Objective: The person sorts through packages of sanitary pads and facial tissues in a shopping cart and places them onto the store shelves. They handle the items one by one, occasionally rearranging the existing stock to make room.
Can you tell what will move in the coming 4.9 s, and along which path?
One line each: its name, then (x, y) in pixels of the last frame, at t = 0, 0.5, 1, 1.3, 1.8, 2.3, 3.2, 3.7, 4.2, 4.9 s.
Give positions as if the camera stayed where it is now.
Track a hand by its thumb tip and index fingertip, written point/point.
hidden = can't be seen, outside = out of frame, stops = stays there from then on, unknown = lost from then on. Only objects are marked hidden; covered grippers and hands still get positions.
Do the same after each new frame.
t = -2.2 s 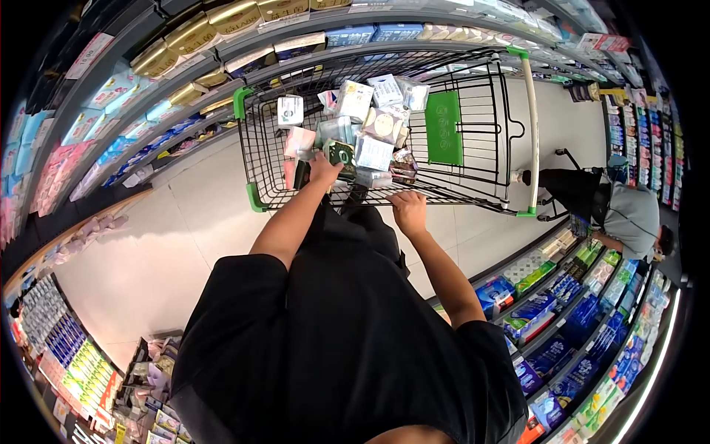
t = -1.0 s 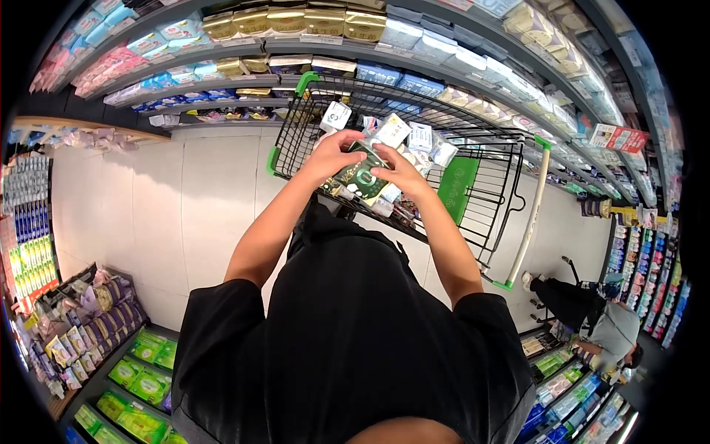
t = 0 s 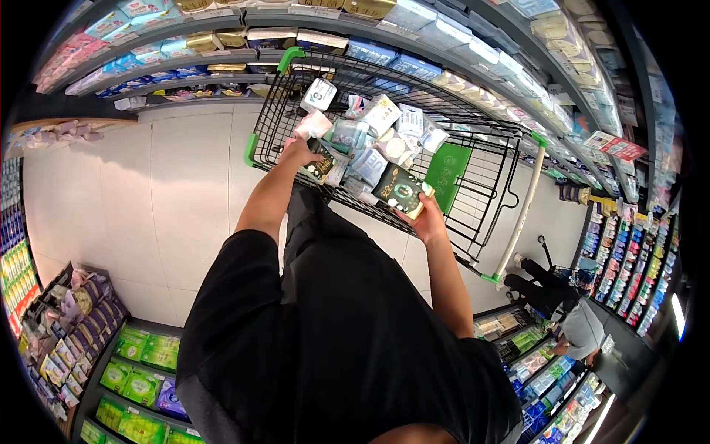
dark green and gold pad pack: (403, 191) (406, 131) (405, 83) (395, 84) (368, 113) (371, 114) (346, 100) (343, 99) (342, 102) (369, 98)
dark green and gold pad pack: (317, 161) (316, 131) (301, 137) (292, 101) (272, 95) (281, 86) (254, 74) (249, 71) (253, 71) (290, 93)
left hand: (321, 160)/(300, 141) (296, 125)/(300, 124) (281, 130)/(290, 128) (261, 105)/(298, 97) (246, 101)/(308, 79) (249, 92)/(313, 73) (234, 86)/(291, 65) (226, 85)/(287, 62) (235, 85)/(279, 66) (265, 96)/(306, 85)
right hand: (422, 193)/(417, 185) (430, 138)/(428, 120) (436, 89)/(436, 66) (431, 93)/(420, 74) (406, 140)/(387, 133) (397, 147)/(385, 132) (361, 154)/(363, 115) (366, 139)/(377, 97) (356, 147)/(385, 89) (371, 121)/(384, 87)

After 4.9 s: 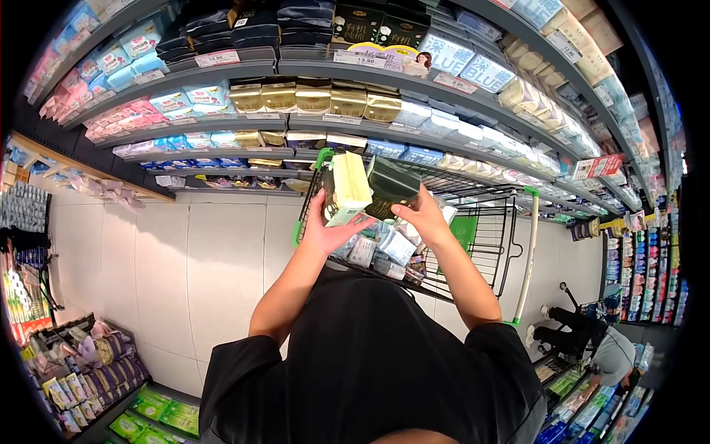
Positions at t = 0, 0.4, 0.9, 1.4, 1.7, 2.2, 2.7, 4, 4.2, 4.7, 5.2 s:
dark green and gold pad pack: (393, 189) (406, 128) (386, 20) (369, 29) (365, 33) (361, 28) stops
dark green and gold pad pack: (346, 189) (334, 185) (339, 203) (340, 200) (346, 187) (371, 154) (445, 32) (410, 37) stops
left hand: (321, 190)/(349, 182) (310, 188)/(343, 178) (313, 202)/(338, 194) (317, 197)/(336, 194) (329, 184)/(334, 178) (359, 163)/(350, 140) (358, 183)/(357, 171) (356, 205)/(355, 199) (357, 210)/(358, 203) (358, 236)/(354, 229) (362, 277)/(358, 266)
right hand: (396, 204)/(401, 179) (408, 152)/(430, 123) (389, 34)/(405, 10) (376, 30)/(380, 3) (384, 39)/(381, 15) (382, 159)/(373, 128) (452, 53)/(466, 33) (423, 48)/(427, 28) (435, 52)/(437, 30) (411, 228)/(413, 215) (411, 274)/(415, 265)

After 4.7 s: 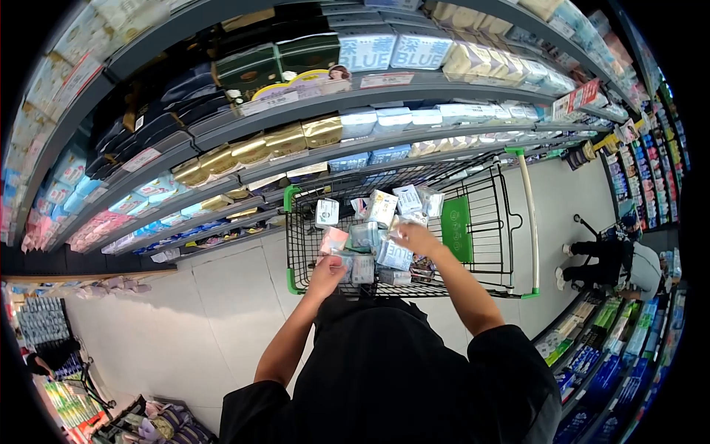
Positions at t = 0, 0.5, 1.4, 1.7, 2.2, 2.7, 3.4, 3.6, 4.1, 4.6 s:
light blue pack lettered BLUE: (395, 255) (395, 255) (391, 257) (388, 259) (365, 259) (360, 272) (364, 262) (375, 251) (391, 253) (374, 264)
light blue pack lettered BLUE: (407, 199) (407, 199) (407, 199) (407, 199) (407, 199) (405, 197) (422, 225) (417, 235) (424, 242) (403, 45)
left hand: (345, 268)/(341, 262) (366, 301)/(359, 291) (374, 298)/(365, 281) (377, 273)/(364, 267) (371, 258)/(361, 252) (369, 274)/(354, 268) (356, 254)/(367, 250) (366, 245)/(377, 241) (391, 253)/(388, 239) (372, 266)/(367, 252)
right hand: (396, 242)/(395, 227) (414, 279)/(416, 269) (402, 263)/(409, 246) (397, 264)/(404, 249) (412, 230)/(414, 224) (408, 206)/(403, 194) (441, 217)/(434, 214) (437, 226)/(429, 221) (431, 241)/(427, 221) (428, 62)/(432, 38)

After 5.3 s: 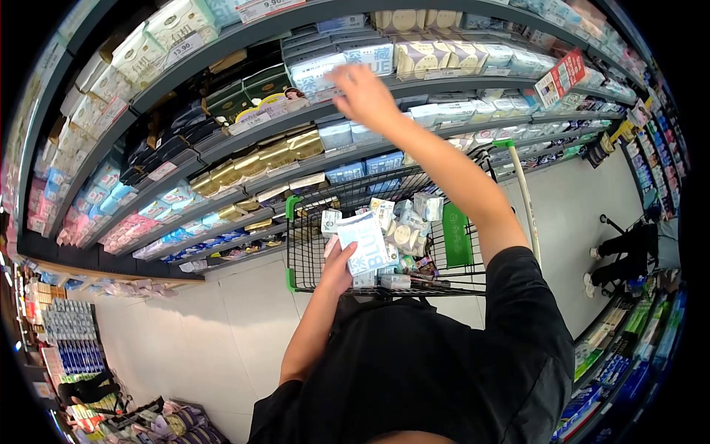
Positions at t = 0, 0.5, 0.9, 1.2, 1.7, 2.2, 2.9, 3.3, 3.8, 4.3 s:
light blue pack lettered BLUE: (363, 242) (372, 192) (381, 42) (376, 46) (372, 58) (371, 60) (373, 60) (374, 70) stops
left hand: (355, 245)/(357, 234) (357, 228)/(353, 218) (360, 240)/(361, 234) (358, 247)/(358, 243) (357, 250)/(358, 246) (359, 253)/(360, 249) (369, 261)/(370, 256) (366, 267)/(366, 263) (361, 298)/(358, 285) (353, 299)/(352, 288)
right hand: (336, 103)/(329, 84) (379, 186)/(355, 158) (398, 50)/(403, 32) (392, 46)/(392, 28) (391, 52)/(387, 36) (380, 71)/(370, 49) (367, 87)/(360, 58) (375, 229)/(369, 210) (410, 302)/(413, 291) (417, 295)/(418, 291)

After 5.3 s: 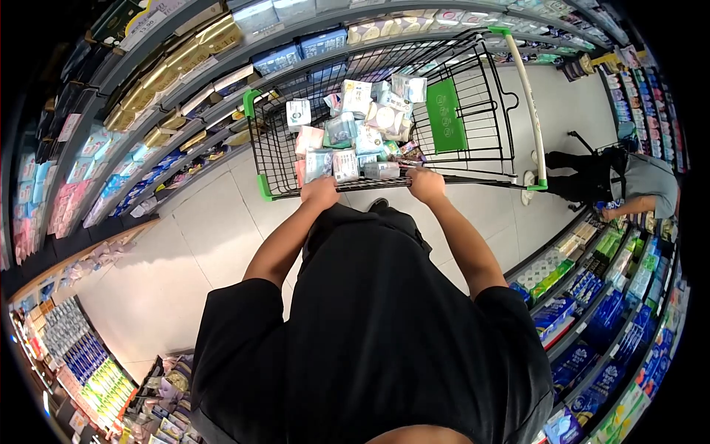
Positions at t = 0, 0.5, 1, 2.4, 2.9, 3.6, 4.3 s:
lilac pack with cream circles: (385, 119) (385, 119) (385, 119) (385, 119) (385, 119) (429, 103) (388, 146)
wire shopping cart with green trim: (394, 122) (440, 116) (447, 106) (438, 107) (443, 102) stops
left hand: (335, 193)/(333, 186) (381, 188)/(372, 183) (400, 184)/(388, 173) (368, 160)/(348, 148) (367, 158)/(351, 153) (398, 140)/(386, 140) (377, 141)/(369, 145)
right hand: (410, 179)/(410, 177) (446, 173)/(447, 172) (459, 170)/(458, 168) (460, 166)/(460, 164) (454, 156)/(454, 141) (427, 128)/(434, 104) (437, 122)/(446, 110)

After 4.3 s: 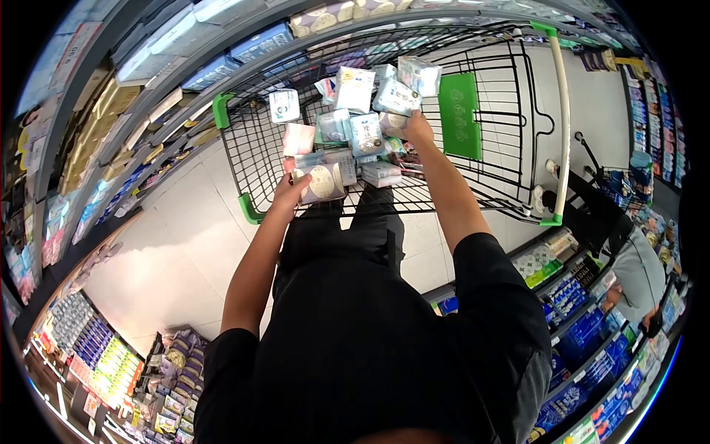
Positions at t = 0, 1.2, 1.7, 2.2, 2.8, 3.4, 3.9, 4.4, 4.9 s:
lilac pack with cream circles: (319, 183) (311, 126) (282, 67) hidden hidden hidden hidden hidden hidden
left hand: (310, 175)/(305, 174) (274, 110)/(311, 99) (221, 80)/(268, 62) unknown
right hand: (399, 131)/(414, 114) (416, 87)/(402, 79) unknown

